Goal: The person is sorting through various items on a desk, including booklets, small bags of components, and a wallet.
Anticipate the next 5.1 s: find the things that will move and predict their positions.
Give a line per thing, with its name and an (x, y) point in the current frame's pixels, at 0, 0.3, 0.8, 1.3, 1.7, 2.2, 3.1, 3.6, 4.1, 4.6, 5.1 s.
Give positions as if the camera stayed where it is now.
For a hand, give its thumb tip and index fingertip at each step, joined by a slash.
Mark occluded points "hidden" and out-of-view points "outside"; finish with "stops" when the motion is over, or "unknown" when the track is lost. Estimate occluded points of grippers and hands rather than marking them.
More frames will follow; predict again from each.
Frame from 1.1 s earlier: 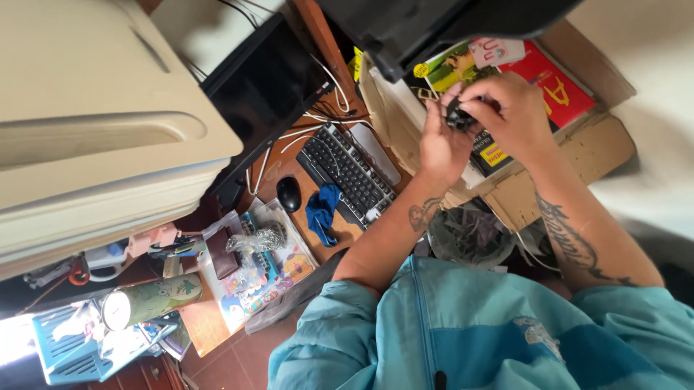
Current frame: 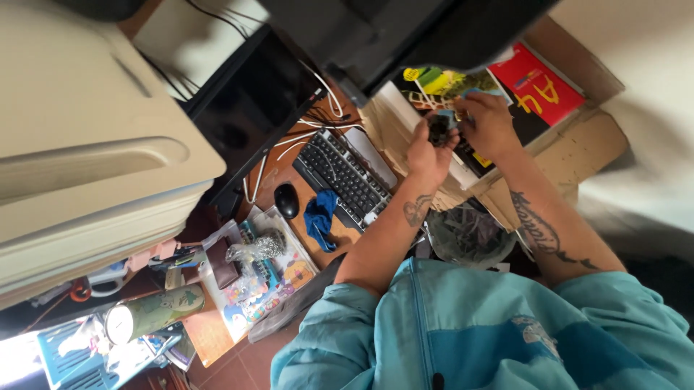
bunch of small black binder clips: (439, 128) (444, 131) (458, 128) (468, 127) (447, 123) (448, 129) (460, 126) (450, 120) (441, 127) (449, 131) (452, 133)
left hand: (421, 121)/(437, 113) (427, 120)/(442, 113) (442, 117)/(455, 112) (452, 113)/(473, 104) (428, 116)/(445, 109) (428, 120)/(446, 114) (439, 111)/(463, 109) (433, 110)/(450, 104) (424, 118)/(439, 113) (432, 119)/(449, 115) (438, 117)/(457, 115)
right hand: (464, 120)/(456, 100) (469, 127)/(464, 117) (486, 105)/(486, 100) (468, 116)/(470, 107) (489, 141)/(498, 108) (468, 128)/(461, 108) (472, 110)/(471, 105) (504, 105)/(499, 96) (473, 130)/(472, 119) (480, 115)/(479, 113) (457, 121)/(454, 115)

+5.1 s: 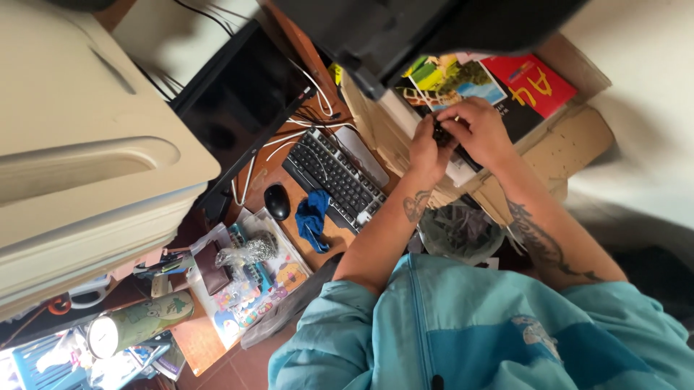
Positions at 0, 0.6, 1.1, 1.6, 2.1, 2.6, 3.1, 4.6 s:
bunch of small black binder clips: (441, 132) (434, 130) (434, 129) (439, 131) (443, 122) hidden hidden (378, 155)
left hand: (427, 116)/(445, 113) (417, 121)/(431, 115) (417, 118)/(434, 115) (422, 116)/(440, 113) (427, 106)/(443, 108) (434, 124)/(442, 117) (424, 120)/(435, 115) (361, 145)/(371, 137)
right hand: (447, 120)/(444, 114) (459, 137)/(454, 120) (462, 134)/(467, 127) (447, 115)/(453, 109) (470, 115)/(485, 84) (472, 98)/(486, 67) (475, 106)/(497, 71) (374, 181)/(366, 155)

